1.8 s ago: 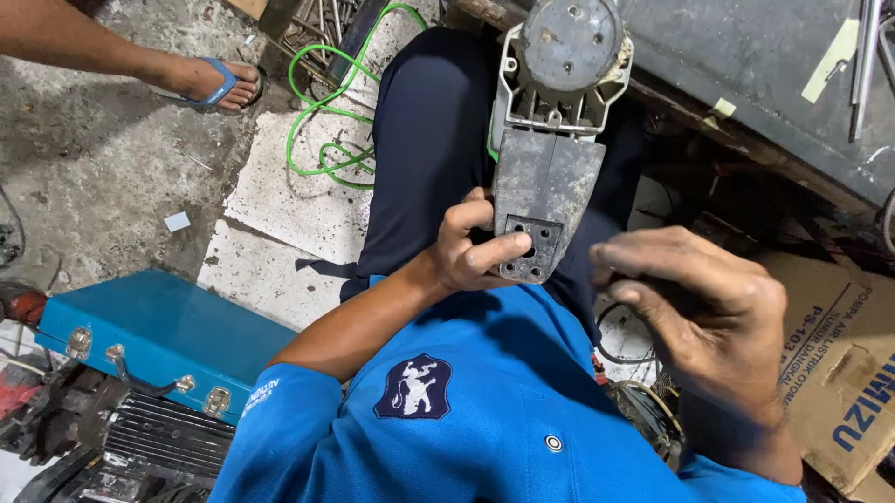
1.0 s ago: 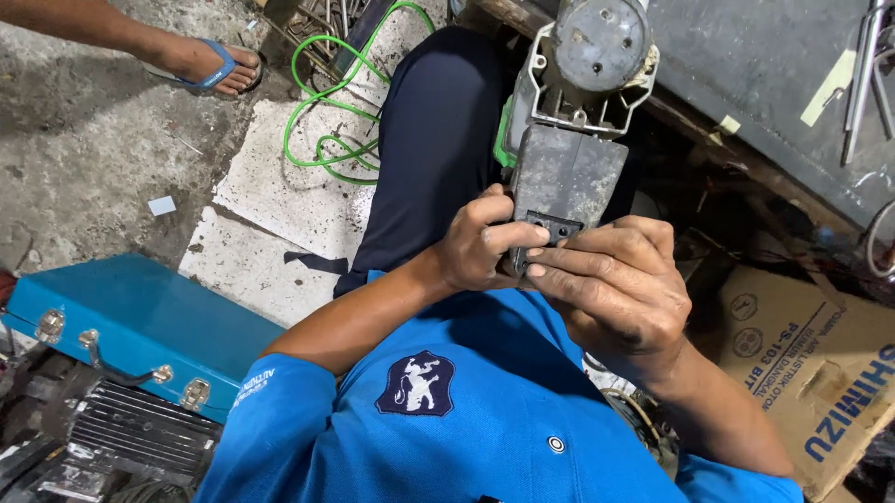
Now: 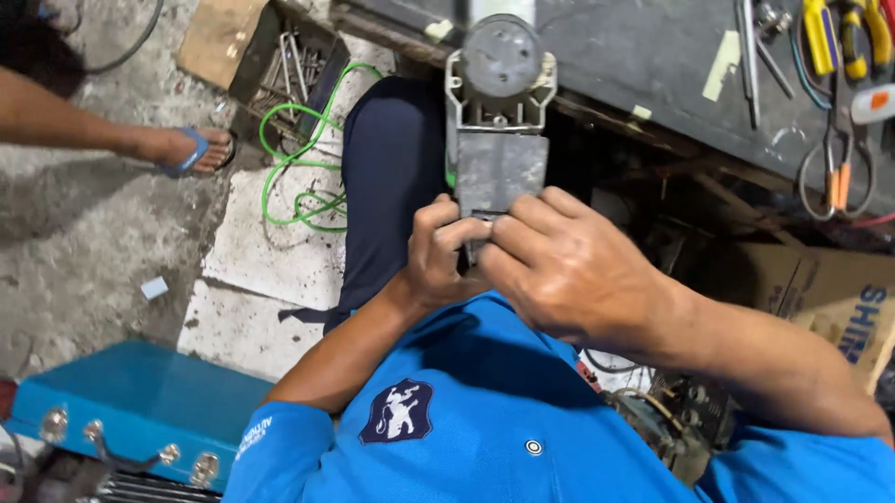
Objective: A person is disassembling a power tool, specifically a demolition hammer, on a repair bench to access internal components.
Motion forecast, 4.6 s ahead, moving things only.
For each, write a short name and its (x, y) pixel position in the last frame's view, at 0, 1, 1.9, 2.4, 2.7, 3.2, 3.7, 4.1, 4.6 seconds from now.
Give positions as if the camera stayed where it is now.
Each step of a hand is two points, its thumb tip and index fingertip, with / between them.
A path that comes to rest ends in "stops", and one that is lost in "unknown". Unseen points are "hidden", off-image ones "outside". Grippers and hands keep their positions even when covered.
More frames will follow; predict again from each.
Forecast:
grey demolition hammer body: (502, 133) (509, 128) (507, 122) (506, 119) (500, 123) (502, 110) (501, 128) stops
black square plate with holes: (485, 224) (485, 214) (486, 214) (486, 214) (489, 244) (498, 240) stops
left hand: (497, 244)/(481, 227) (469, 224)/(466, 228) (476, 223)/(471, 228) (491, 241)/(479, 228) (522, 260)/(484, 229) (519, 241)/(494, 227) (514, 270)/(494, 238) (517, 260)/(492, 235) (522, 264)/(492, 234)
right hand: (487, 256)/(506, 262) (496, 242)/(508, 249) (497, 250)/(503, 252) (492, 242)/(505, 252) (569, 234)/(531, 221) (653, 3)/outside outside/(637, 0) (541, 196)/(521, 205) (531, 228)/(508, 203)

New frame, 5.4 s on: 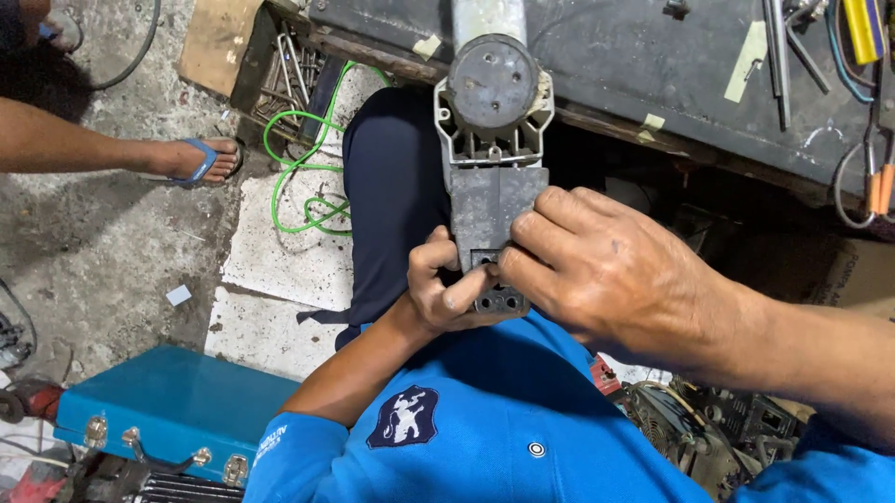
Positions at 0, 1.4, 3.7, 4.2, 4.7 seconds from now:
left hand: (491, 257)/(482, 277) (502, 275)/(481, 274) (505, 293)/(497, 287) (493, 274)/(485, 287) (509, 275)/(475, 291)
right hand: (507, 258)/(530, 264) (527, 273)/(517, 260) (857, 6)/(818, 7) (540, 239)/(535, 222) (479, 271)/(474, 255)

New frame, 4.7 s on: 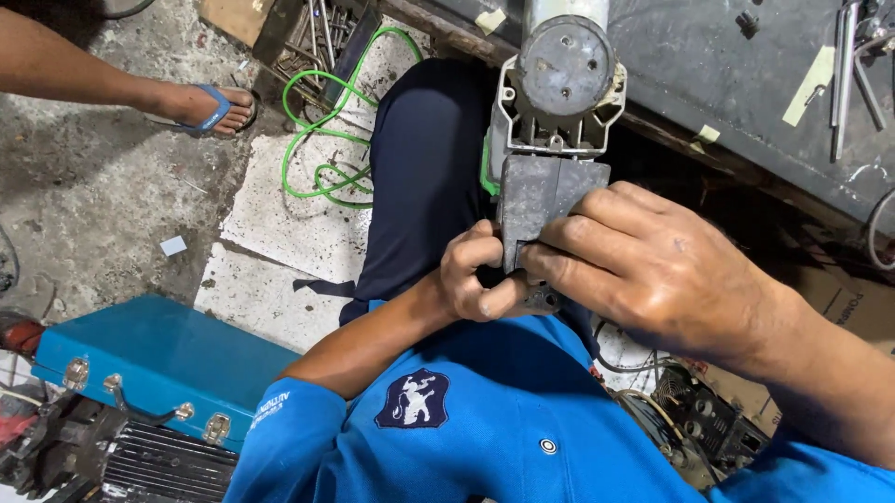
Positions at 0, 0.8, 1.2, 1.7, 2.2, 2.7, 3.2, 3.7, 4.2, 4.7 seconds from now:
left hand: (553, 273)/(521, 285) (553, 274)/(521, 297) (545, 268)/(529, 285) (556, 280)/(527, 288) (552, 270)/(524, 291) (550, 271)/(524, 289) (546, 270)/(519, 285) (553, 295)/(511, 284) (550, 295)/(520, 271) (508, 271)/(519, 222)
right hand: (542, 266)/(538, 249) (542, 261)/(548, 258) (556, 244)/(563, 248) (548, 259)/(541, 246) (543, 264)/(545, 263) (567, 260)/(531, 254) (548, 259)/(543, 255) (541, 254)/(537, 242) (598, 263)/(606, 247) (542, 320)/(578, 290)

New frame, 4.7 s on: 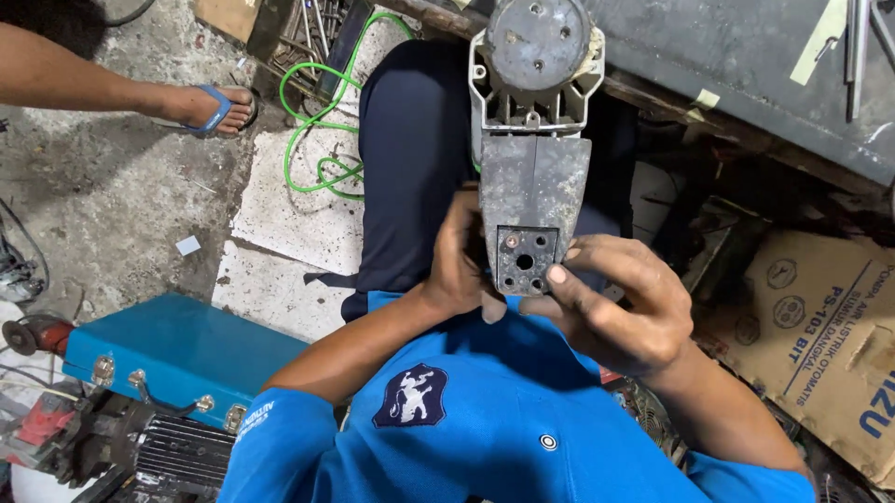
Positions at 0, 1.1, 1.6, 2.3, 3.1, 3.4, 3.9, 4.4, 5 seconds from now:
grey demolition hammer body: (533, 140) (519, 177) (520, 178) (517, 170) (528, 180) stops
black square plate with holes: (526, 260) (510, 269) (514, 269) (514, 272) stops
small screw: (512, 242) (500, 254) (502, 254) (502, 261) (506, 267) stops
left hand: (490, 257)/(503, 206) (525, 315)/(533, 247) (543, 309)/(540, 237) (527, 288)/(542, 229) (536, 278)/(536, 227) (539, 282)/(539, 235) (545, 279)/(541, 238) (551, 287)/(544, 253) (554, 291)/(545, 267)
right hand: (523, 306)/(556, 274) (542, 276)/(527, 282) (539, 277)/(535, 282) (628, 230)/(628, 222) (510, 267)/(512, 267) (508, 267)/(516, 267) (512, 266)/(510, 267) (509, 273)/(515, 269) (505, 272)/(510, 269)

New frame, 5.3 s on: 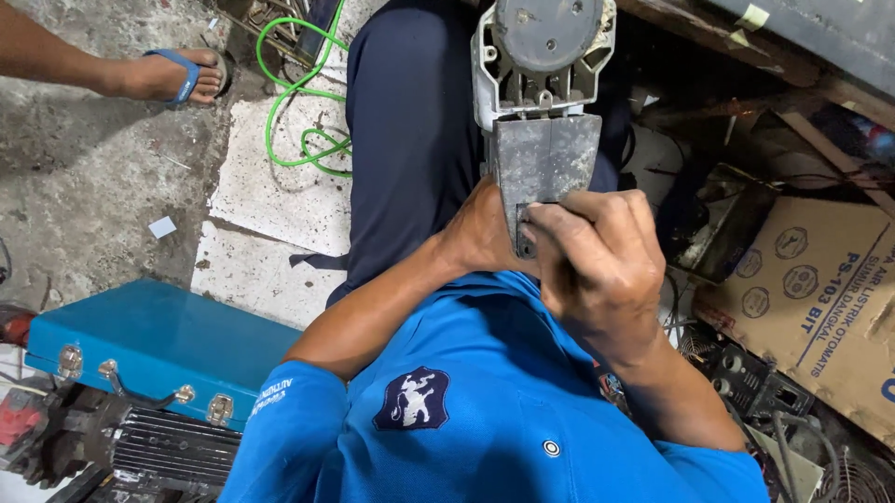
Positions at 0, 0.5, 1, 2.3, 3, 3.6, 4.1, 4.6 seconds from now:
black square plate with holes: (527, 232) (529, 231) (544, 228) (597, 235) (624, 219) (603, 230) (687, 214) (627, 234)
small screw: (543, 217) (567, 219) (591, 221) hidden hidden hidden hidden hidden
left hand: (583, 242)/(571, 222) (590, 243)/(574, 233) (596, 240)/(579, 241) (574, 265)/(570, 185) (568, 265)/(568, 193) (564, 269)/(568, 199) (558, 269)/(563, 204) (551, 268)/(560, 207)
right hand: (532, 216)/(535, 210) (533, 216)/(529, 210) (614, 223)/(614, 215) (627, 259)/(626, 236) (665, 218)/(643, 215) (627, 223)/(622, 219) (717, 219)/(694, 221) (632, 238)/(620, 234)

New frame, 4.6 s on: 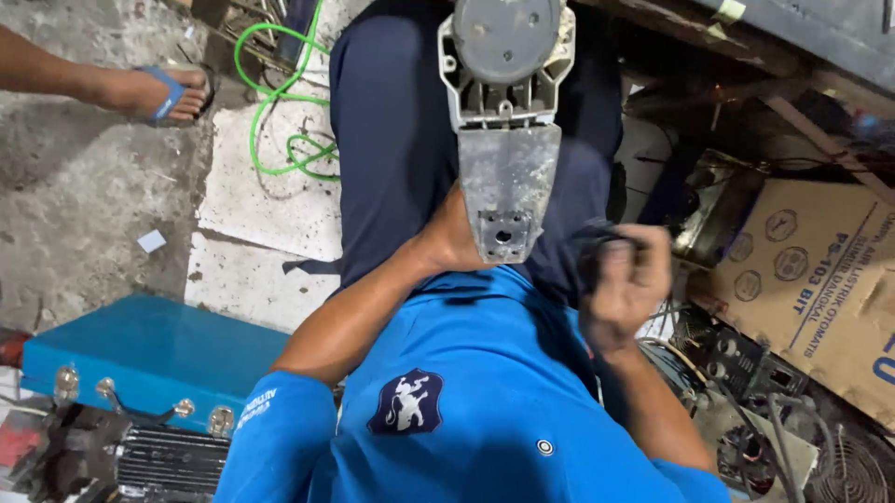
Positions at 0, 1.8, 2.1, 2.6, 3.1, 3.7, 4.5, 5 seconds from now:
black square plate with holes: (611, 239) (603, 241) (547, 240) (673, 266) (644, 259) (577, 254) (542, 257) (539, 250)
left hand: (539, 275)/(544, 213) (506, 256)/(501, 215) (518, 265)/(511, 207) (517, 241)/(513, 206) (510, 245)/(512, 206) (503, 259)/(494, 202) (505, 267)/(494, 217) (505, 256)/(491, 211)
right hand: (615, 243)/(605, 239) (572, 248)/(575, 232) (558, 248)/(551, 245) (601, 279)/(614, 257) (661, 277)/(651, 263) (590, 262)/(583, 253) (552, 259)/(550, 247) (550, 255)/(546, 243)

